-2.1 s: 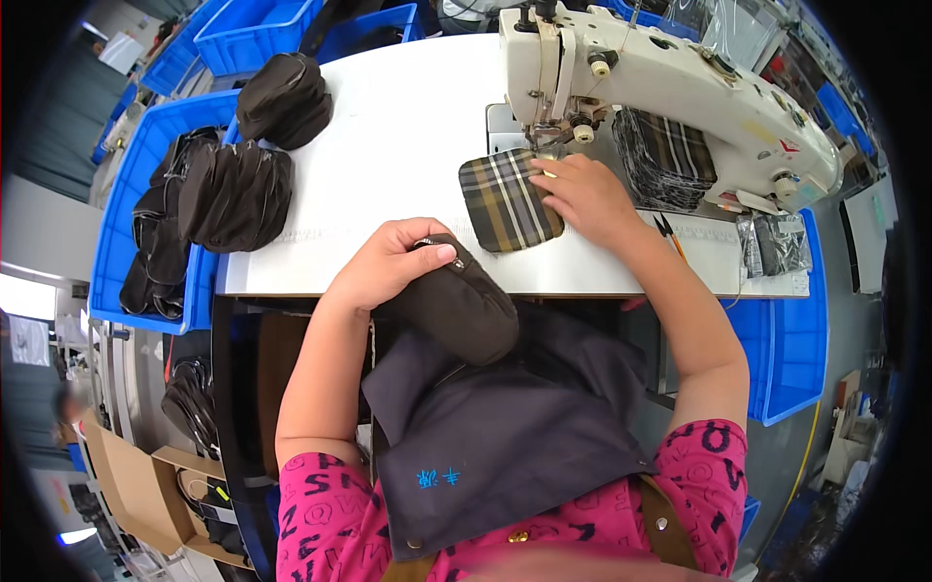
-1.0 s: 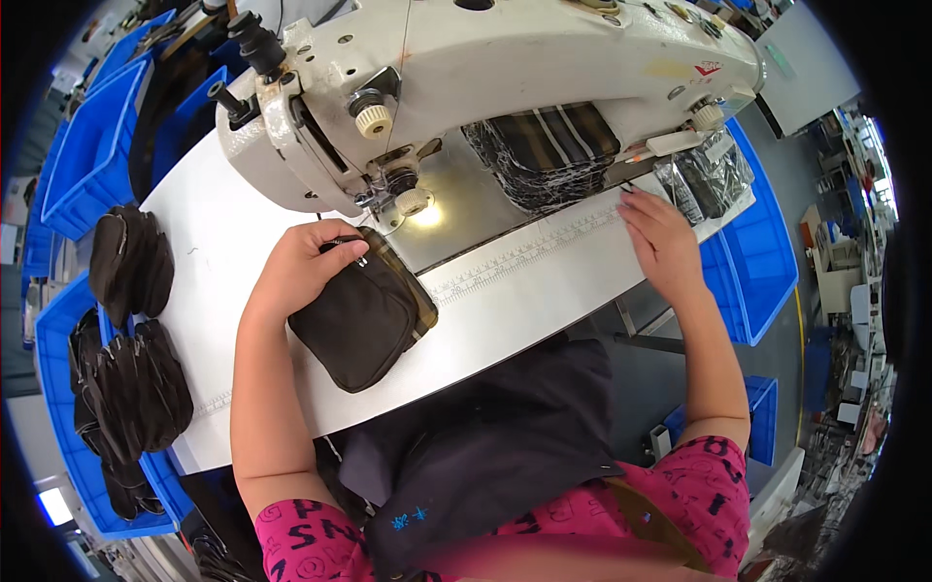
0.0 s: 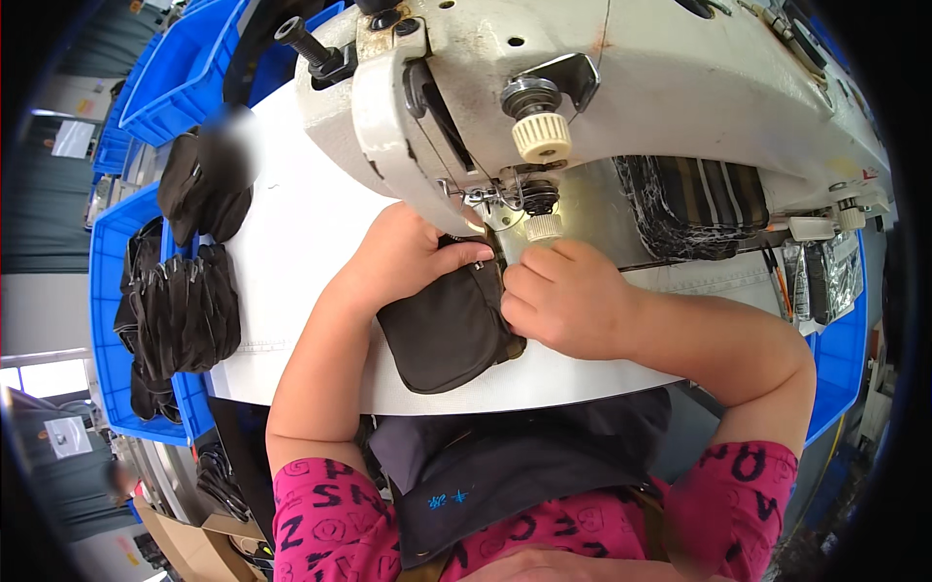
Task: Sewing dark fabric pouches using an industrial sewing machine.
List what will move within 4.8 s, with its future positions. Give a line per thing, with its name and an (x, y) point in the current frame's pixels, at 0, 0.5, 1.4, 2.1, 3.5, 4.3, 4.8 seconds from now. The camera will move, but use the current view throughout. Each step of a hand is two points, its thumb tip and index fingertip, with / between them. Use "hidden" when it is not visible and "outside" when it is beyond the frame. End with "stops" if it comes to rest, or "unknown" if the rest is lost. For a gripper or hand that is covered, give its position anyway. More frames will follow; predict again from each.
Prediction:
dark zippered fabric pouch: (444, 320) (437, 325) (446, 329) (432, 331) (433, 323) (434, 256) (438, 232)
plaid fabric panel: (510, 338) (488, 263) hidden hidden (489, 357) hidden hidden
left hand: (482, 257)/(473, 235) (450, 257)/(450, 231) (457, 246)/(452, 231) (452, 244)/(447, 222) (457, 235)/(447, 223) (465, 173)/(480, 129) (466, 273)/(475, 235)
right hand: (524, 315)/(530, 306) (524, 324)/(500, 299) (525, 324)/(507, 306) (514, 337)/(484, 313) (515, 341)/(502, 314) (507, 286)/(500, 242) (514, 283)/(534, 263)

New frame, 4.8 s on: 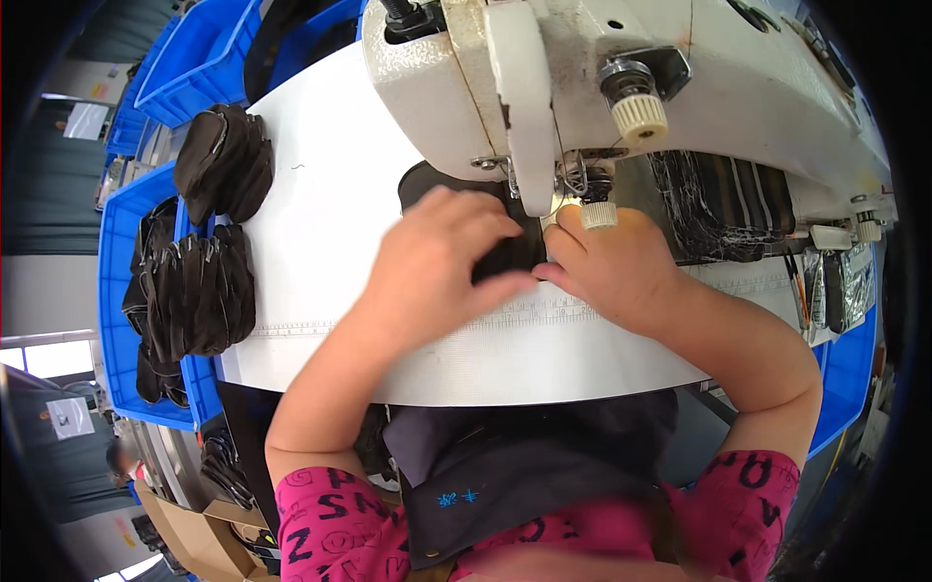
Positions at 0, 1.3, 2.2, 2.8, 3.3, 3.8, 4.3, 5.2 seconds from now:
dark zippered fabric pouch: (473, 218) (454, 187) (452, 179) (463, 166) stops
plaid fabric panel: hidden (528, 235) (515, 229) (506, 225) (513, 219) (515, 223) (518, 225) hidden
left hand: (501, 262)/(512, 224) (512, 246)/(523, 207) (512, 239)/(515, 202) (503, 208)/(488, 194) (484, 207)/(492, 190) (491, 218)/(498, 189) (503, 209)/(504, 191) (510, 216)/(512, 185)
right hand: (546, 275)/(568, 256) (551, 284)/(541, 245) (551, 268)/(541, 224) (540, 211)/(549, 209) (545, 210)/(550, 209) (541, 205)/(545, 204) (541, 201)/(538, 198) (533, 210)/(534, 200)

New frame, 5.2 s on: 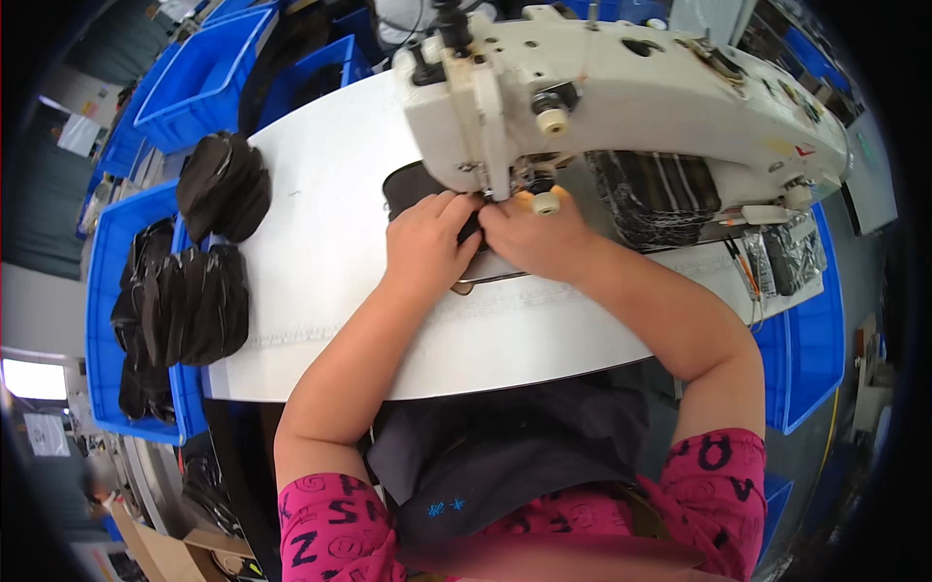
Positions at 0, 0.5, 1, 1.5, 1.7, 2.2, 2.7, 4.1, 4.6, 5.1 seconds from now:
dark zippered fabric pouch: (434, 196) (430, 215) (435, 223) (430, 228) (429, 227) (426, 216) (415, 205) stops
left hand: (474, 234)/(475, 206) (457, 222)/(466, 209) (459, 231)/(460, 227) (463, 245)/(471, 234) (462, 243)/(472, 231) (469, 242)/(481, 230) (466, 233)/(472, 219) (469, 229)/(477, 217) stops
right hand: (493, 228)/(493, 218) (491, 227)/(481, 212) (501, 269)/(489, 249) (480, 300)/(488, 264) (481, 297)/(490, 265) (484, 302)/(491, 272) (489, 301)/(488, 256) (480, 305)/(487, 251) (480, 309)/(484, 257) (485, 311)/(485, 261)

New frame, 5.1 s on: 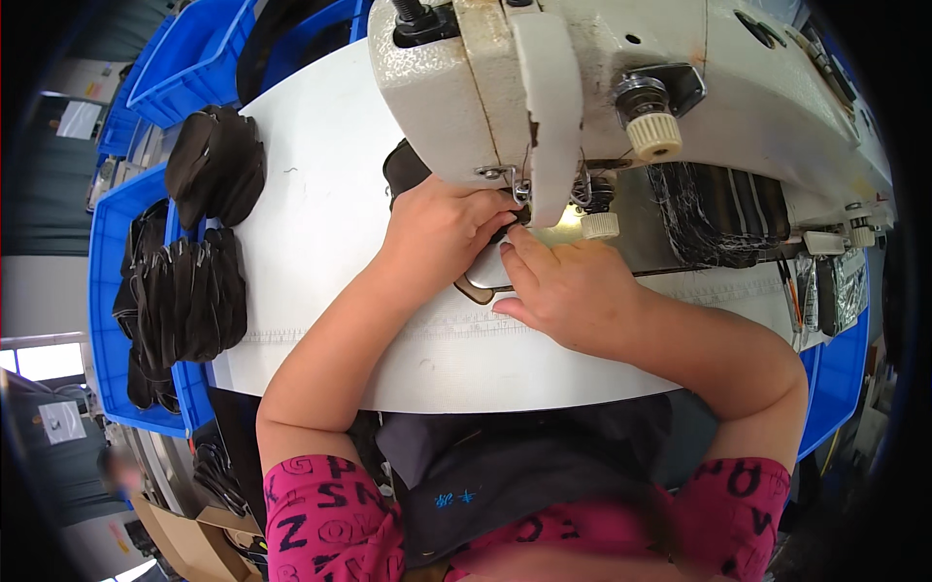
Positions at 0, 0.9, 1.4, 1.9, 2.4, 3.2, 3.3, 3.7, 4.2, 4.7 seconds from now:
dark zippered fabric pouch: (434, 186) (430, 182) (432, 185) (428, 184) (426, 189) (418, 185) (411, 185) (414, 193) stops
left hand: (506, 217)/(510, 202) (486, 222)/(491, 192) (465, 221)/(468, 205) (473, 220)/(472, 205) (480, 225)/(485, 212) (494, 216)/(498, 200) (494, 213)/(495, 198) (503, 210)/(479, 213) (510, 213)/(496, 202) (508, 218)/(493, 206)

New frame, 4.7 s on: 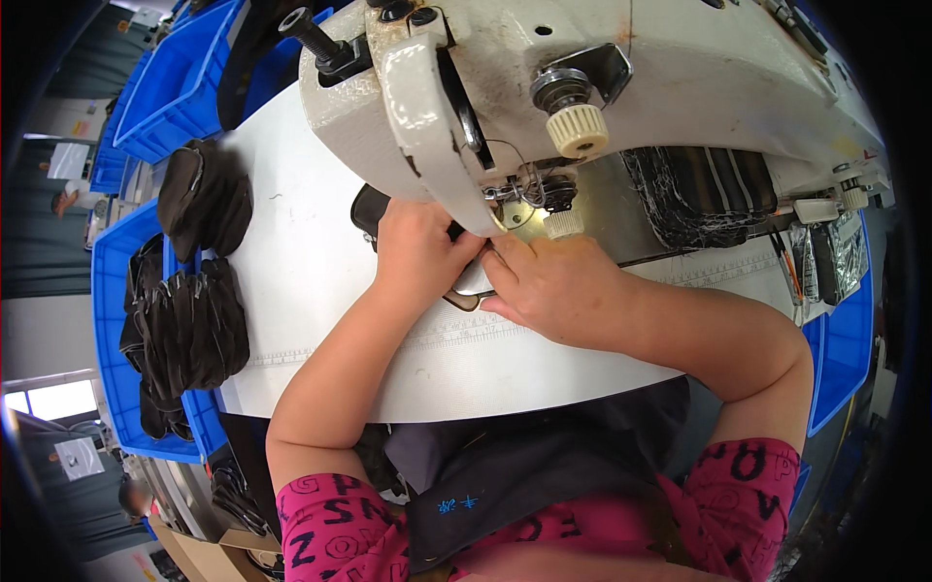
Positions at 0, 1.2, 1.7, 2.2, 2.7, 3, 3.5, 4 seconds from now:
dark zippered fabric pouch: (393, 212) (408, 221) (408, 219) (406, 228) (410, 235) (427, 242) stops
left hand: (489, 222)/(472, 212) (489, 257)/(497, 223) (482, 246)/(489, 217) (485, 245)/(482, 236) (500, 255)/(498, 220) (466, 292)/(489, 217) (477, 238)/(472, 211) (470, 267)/(489, 239)
right hand: (497, 308)/(504, 262) (509, 299)/(520, 271) (525, 285)/(508, 259) (509, 311)/(498, 288) (521, 310)/(509, 287) (517, 307)/(506, 282) (516, 313)/(503, 286) (517, 315)/(507, 293)

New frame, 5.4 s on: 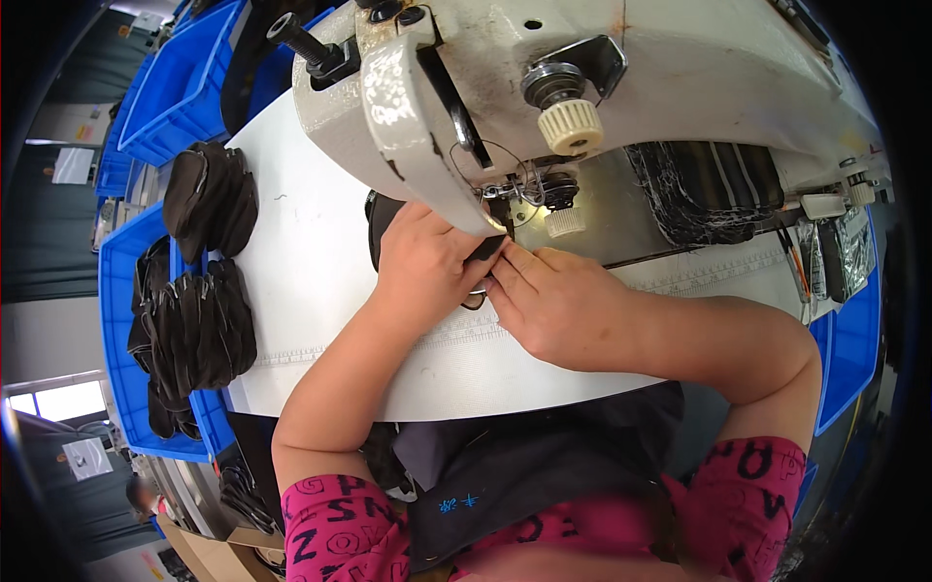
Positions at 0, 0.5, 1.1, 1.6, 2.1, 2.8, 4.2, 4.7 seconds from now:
dark zippered fabric pouch: (431, 233) (425, 228) (418, 219) (418, 218) (412, 215) (437, 204) (422, 197) (420, 206)
left hand: (492, 245)/(488, 228) (483, 266)/(504, 236) (486, 250)/(503, 214) (488, 239)/(499, 215) (482, 234)/(491, 205) (476, 215)/(462, 205) (483, 219)/(490, 203) (483, 239)/(496, 219)
right hand: (518, 307)/(507, 279) (522, 313)/(509, 284) (523, 303)/(506, 271) (518, 303)/(506, 270) (520, 297)/(505, 258) (530, 217)/(527, 209) (531, 224)/(527, 215) (534, 265)/(516, 239)

